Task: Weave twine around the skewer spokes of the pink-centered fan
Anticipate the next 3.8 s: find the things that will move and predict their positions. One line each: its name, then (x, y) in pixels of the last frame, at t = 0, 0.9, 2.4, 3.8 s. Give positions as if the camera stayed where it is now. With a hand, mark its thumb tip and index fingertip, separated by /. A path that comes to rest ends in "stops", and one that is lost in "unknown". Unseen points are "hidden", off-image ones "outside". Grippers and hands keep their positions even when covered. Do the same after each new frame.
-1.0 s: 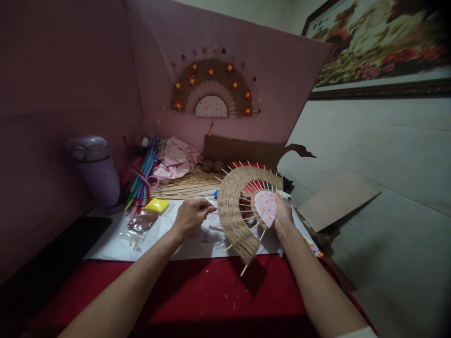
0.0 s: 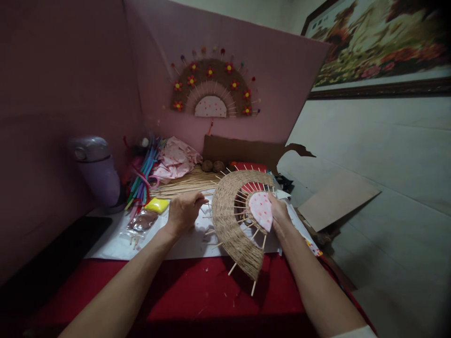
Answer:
woven twine fan with pink center: (242, 212) (242, 216) (240, 227) hidden
right hand: (267, 193)/(265, 196) (263, 193)/(261, 195) (257, 197)/(257, 199) unknown

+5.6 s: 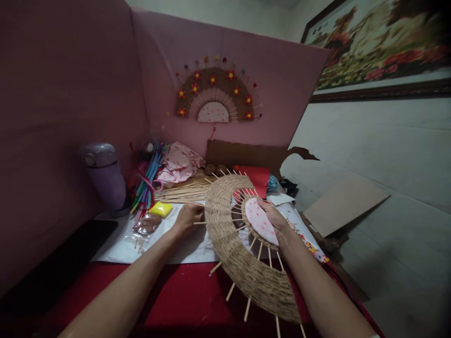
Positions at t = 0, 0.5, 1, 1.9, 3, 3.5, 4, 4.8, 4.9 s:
woven twine fan with pink center: (241, 233) (241, 225) (246, 217) (260, 186) (265, 177) (243, 173) (224, 185) (210, 203) (209, 203)
short thin wooden stick: hidden hidden (214, 210) (209, 218) (209, 208) hidden hidden (253, 196) (252, 197)
right hand: (255, 200)/(252, 198) (258, 200)/(259, 199) (266, 196)/(260, 195) (278, 195)/(276, 194) (284, 192)/(284, 190) (251, 197)/(257, 194) (268, 194)/(266, 189) (255, 196)/(252, 196) (255, 197)/(252, 197)

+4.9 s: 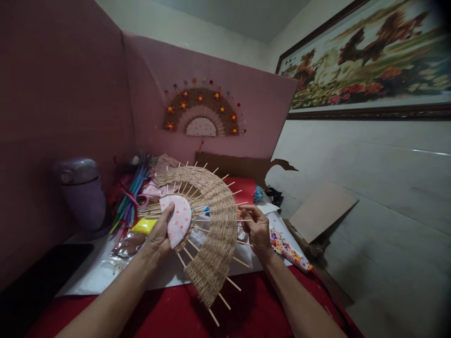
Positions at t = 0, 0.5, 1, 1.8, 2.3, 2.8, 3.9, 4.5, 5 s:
woven twine fan with pink center: (198, 217) (195, 214) (193, 212) (191, 210) (193, 213) (192, 211) hidden (186, 204) (183, 201)
short thin wooden stick: (240, 209) (240, 213) (239, 213) (237, 215) (242, 213) (238, 217) (234, 220) (236, 218) (234, 221)
left hand: (177, 206)/(183, 203) (173, 204)/(179, 201) (172, 203)/(175, 200) stops
right hand: (242, 210)/(240, 210) (244, 212)/(241, 212) (243, 215)/(244, 221) (240, 218)/(238, 218) (250, 215)/(248, 214) (242, 220)/(240, 221) (235, 222)/(233, 219) (241, 219)/(237, 221) (236, 224)/(235, 227)

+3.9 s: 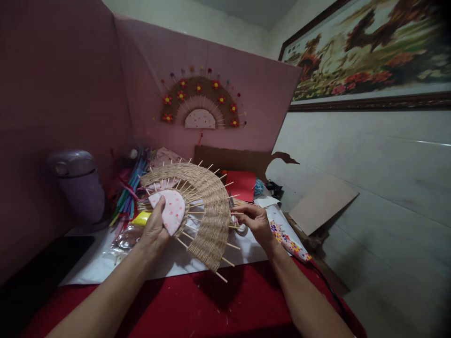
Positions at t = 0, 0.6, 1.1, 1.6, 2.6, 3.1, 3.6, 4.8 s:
woven twine fan with pink center: hidden (185, 197) (182, 194) (180, 194) (178, 189) (174, 186) (174, 186) (181, 195)
short thin wooden stick: (233, 212) (235, 210) (233, 213) (233, 218) (232, 219) (231, 221) (228, 224) (235, 220)
right hand: (234, 214)/(232, 212) (240, 211)/(237, 214) (235, 216)/(234, 220) (237, 220)/(234, 223) (232, 222)/(229, 224) (235, 223)/(234, 227) (232, 230)/(226, 228) (238, 223)/(238, 231)

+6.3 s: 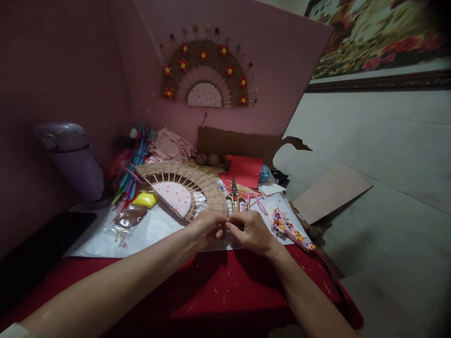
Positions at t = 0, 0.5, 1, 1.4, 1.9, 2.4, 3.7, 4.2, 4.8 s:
short thin wooden stick: (225, 222) (228, 214) (228, 215) (228, 215) (230, 210) (230, 208) (226, 204) (221, 204) (223, 207)
left hand: (229, 221)/(230, 226) (231, 221)/(232, 225) (224, 223)/(232, 225) (223, 222)/(233, 223) (226, 217)/(236, 217) (231, 214)/(234, 215) (228, 210)/(229, 211) (221, 205)/(221, 205) (219, 208)/(219, 209)
right hand: (229, 225)/(228, 230) (234, 214)/(231, 215) (232, 216)/(229, 218) (233, 216)/(232, 220) (234, 209)/(233, 213) (235, 206)/(230, 207) (234, 207)/(227, 198) (227, 209)/(226, 211) (227, 210)/(224, 212)

